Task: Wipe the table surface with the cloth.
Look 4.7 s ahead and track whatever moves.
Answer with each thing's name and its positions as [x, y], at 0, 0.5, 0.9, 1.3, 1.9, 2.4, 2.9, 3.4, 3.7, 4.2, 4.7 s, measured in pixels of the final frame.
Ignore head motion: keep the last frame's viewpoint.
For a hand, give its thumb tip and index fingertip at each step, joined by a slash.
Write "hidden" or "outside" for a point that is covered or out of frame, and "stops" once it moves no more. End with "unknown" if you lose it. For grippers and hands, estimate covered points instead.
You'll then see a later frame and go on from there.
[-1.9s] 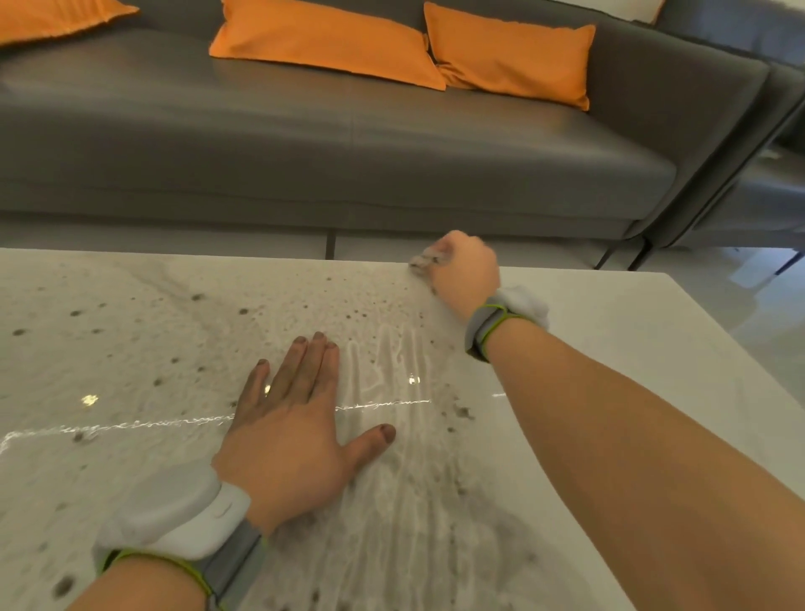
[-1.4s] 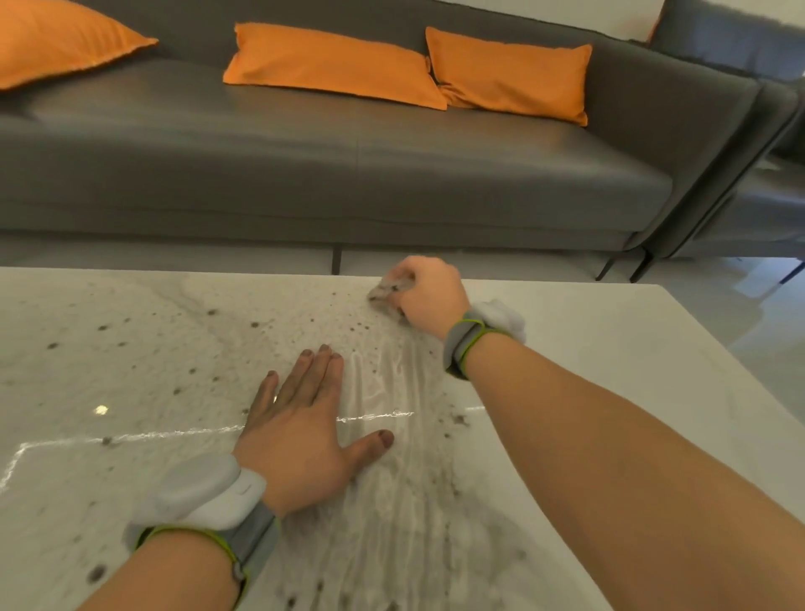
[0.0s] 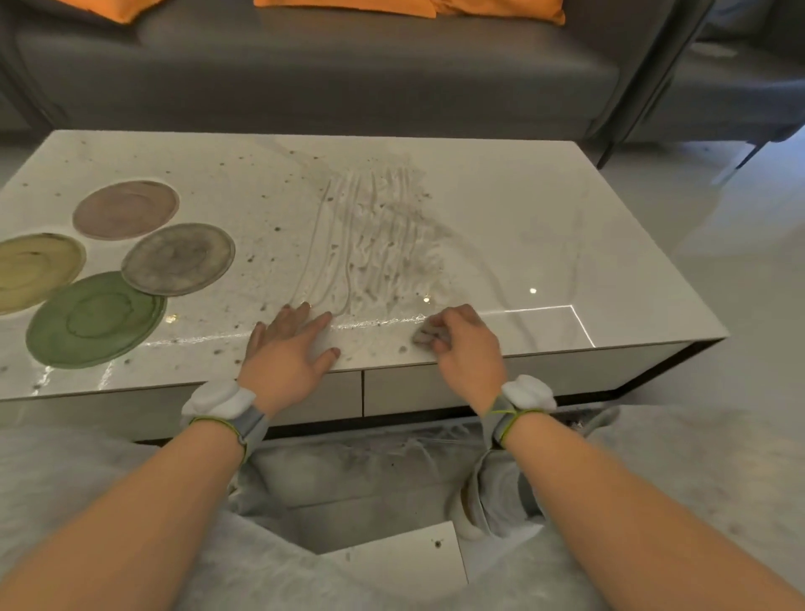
small gray cleaning cloth: [430, 334] [408, 338] [444, 321] [485, 298] [477, 286] [465, 267] [450, 256] [415, 255] [400, 258] [407, 243] [444, 222]
left hand: [335, 346]/[327, 309] [335, 345]/[326, 307] [333, 347]/[325, 309] [328, 344]/[325, 309] [338, 323]/[325, 284] [341, 316]/[330, 277] [341, 307]/[333, 275] [339, 285]/[335, 274] [337, 281]/[337, 253] [347, 268]/[336, 235] [348, 264]/[336, 233]
right hand: [439, 344]/[432, 330] [415, 342]/[415, 328] [436, 322]/[446, 315] [477, 294]/[494, 289] [475, 289]/[484, 279] [462, 270]/[465, 261] [444, 258]/[450, 248] [417, 259]/[416, 247] [411, 263]/[404, 250] [418, 248]/[409, 235] [441, 225]/[448, 218]

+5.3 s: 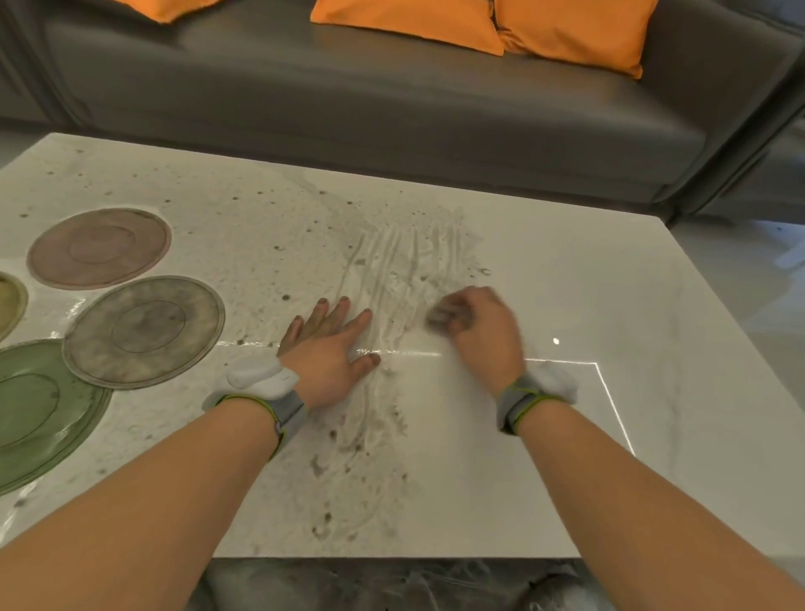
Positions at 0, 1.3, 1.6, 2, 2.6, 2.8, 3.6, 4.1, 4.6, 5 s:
small gray cleaning cloth: [447, 316] [458, 271] [427, 278] [496, 253] [450, 243] [405, 255] [471, 224] [469, 215] [480, 206] [459, 192]
left hand: [376, 352]/[368, 305] [375, 332]/[364, 290] [357, 298]/[326, 253] [361, 299]/[328, 250] [360, 297]/[328, 250] [362, 297]/[328, 249] [375, 278]/[340, 232] [375, 273]/[344, 228] [375, 265]/[348, 223] [375, 260]/[350, 219]
right hand: [456, 325]/[446, 308] [467, 280]/[459, 264] [440, 285]/[430, 268] [507, 257]/[504, 246] [456, 244]/[458, 237] [419, 256]/[408, 244] [476, 227]/[478, 219] [473, 217]/[474, 212] [482, 208]/[484, 201] [457, 192]/[461, 185]

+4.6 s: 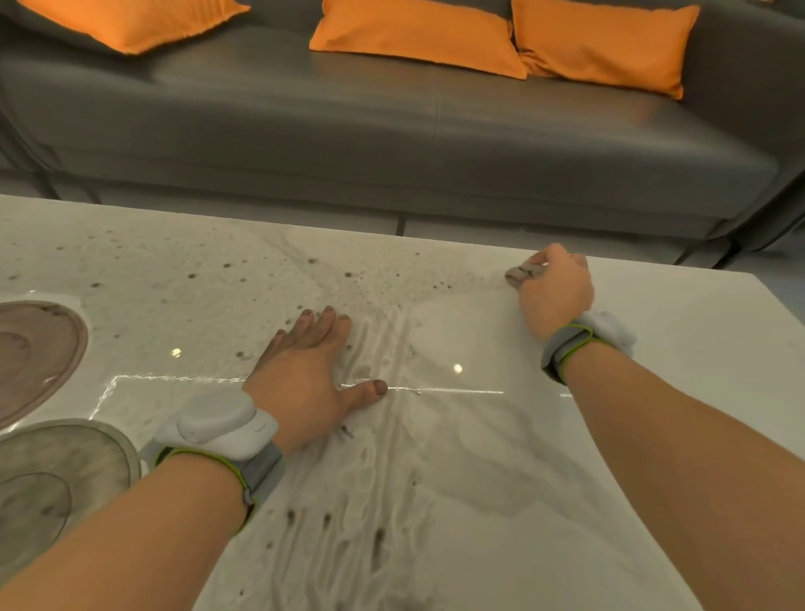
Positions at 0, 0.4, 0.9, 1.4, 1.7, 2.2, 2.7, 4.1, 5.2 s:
small gray cleaning cloth: [525, 273] [496, 255] [491, 241] [485, 236] [388, 247] [558, 462] outside outside outside
left hand: [383, 381]/[346, 307] [384, 373]/[349, 301] [385, 373]/[350, 298] [382, 374]/[348, 297] [383, 368]/[347, 296] [341, 511]/[316, 421] outside outside outside
right hand: [528, 276]/[531, 267] [494, 256]/[499, 246] [491, 242]/[497, 231] [482, 236]/[492, 230] [396, 247]/[392, 236] [544, 457]/[558, 439] outside outside outside

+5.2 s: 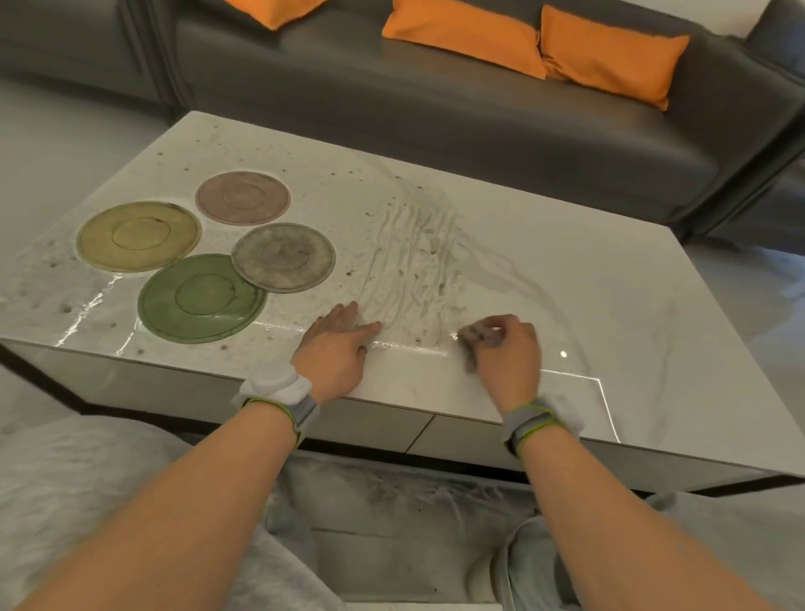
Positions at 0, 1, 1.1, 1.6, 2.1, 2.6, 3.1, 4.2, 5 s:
small gray cleaning cloth: [477, 339] [429, 316] [478, 303] [456, 296] [444, 276] [443, 273] [453, 258] [473, 225] [417, 223]
left hand: [360, 343]/[379, 316] [372, 326]/[388, 299] [374, 309]/[390, 293] [378, 300]/[386, 285] [382, 295]/[392, 271] [386, 294]/[394, 265] [393, 287]/[399, 258] [386, 255]/[384, 228] [393, 244]/[384, 214]
right hand: [473, 331]/[482, 324] [434, 316]/[431, 300] [472, 301]/[481, 291] [453, 293]/[455, 282] [439, 271]/[444, 261] [445, 273]/[441, 259] [450, 255]/[453, 243] [471, 220]/[476, 214] [421, 228]/[414, 215]

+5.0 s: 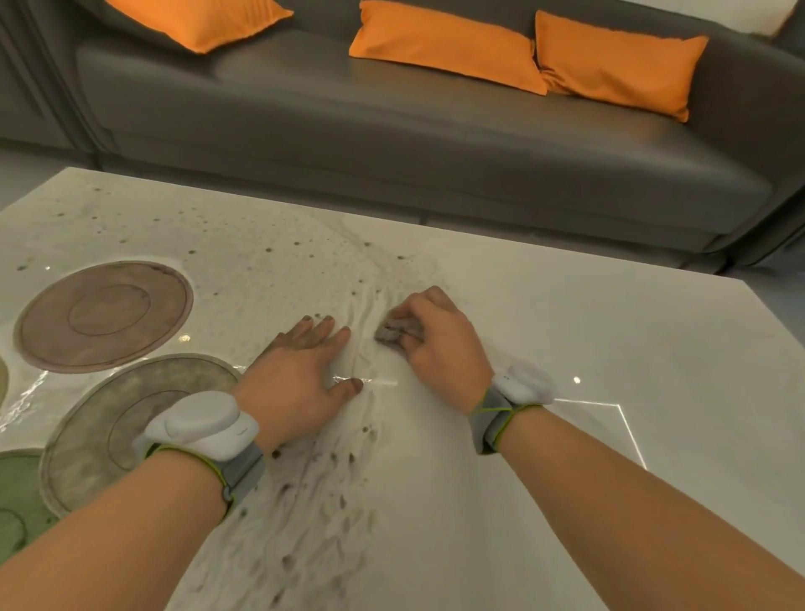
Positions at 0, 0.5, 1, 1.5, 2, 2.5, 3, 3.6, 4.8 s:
small gray cleaning cloth: [399, 331] [408, 305] [401, 290] [394, 272] [402, 255] [390, 243] [387, 226] [491, 402] outside
left hand: [361, 373]/[347, 317] [347, 340]/[342, 296] [344, 327]/[339, 284] [347, 316]/[338, 272] [349, 302]/[338, 260] [349, 302]/[338, 260] [350, 301]/[339, 259] [337, 420]/[337, 372] outside
right hand: [406, 338]/[394, 319] [415, 311]/[405, 296] [411, 297]/[399, 280] [399, 277]/[391, 262] [407, 260]/[401, 245] [393, 245]/[388, 231] [387, 223]/[392, 213] [480, 402]/[485, 380] outside/[386, 556]

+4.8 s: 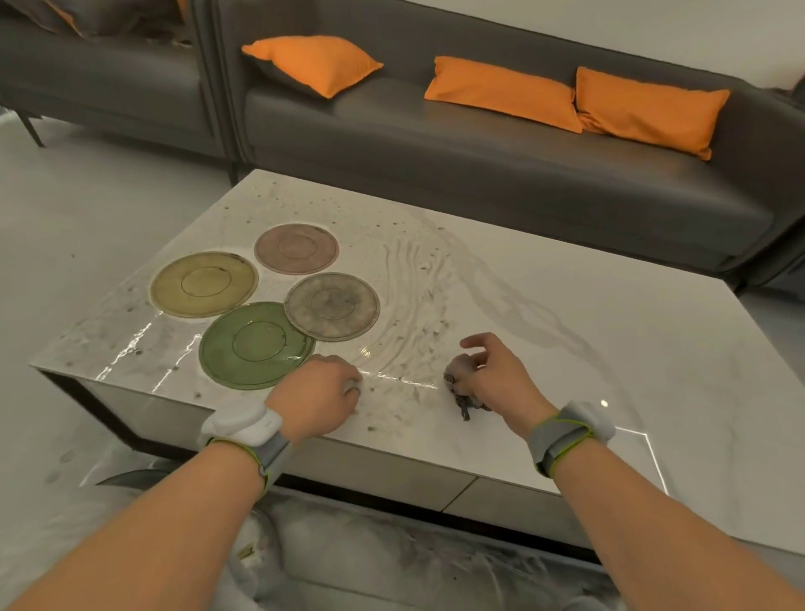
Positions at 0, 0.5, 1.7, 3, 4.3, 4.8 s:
small gray cleaning cloth: [463, 380] [425, 376] [337, 416] [438, 365] [397, 341] [410, 318]
left hand: [356, 383]/[361, 371] [414, 348]/[410, 353] [319, 394]/[338, 366] [298, 390]/[325, 370] [359, 336]/[369, 329] [353, 327]/[374, 321]
right hand: [459, 383]/[460, 349] [430, 361]/[422, 345] [351, 425]/[347, 398] [442, 373]/[441, 353] [406, 346]/[401, 331] [421, 322]/[414, 307]

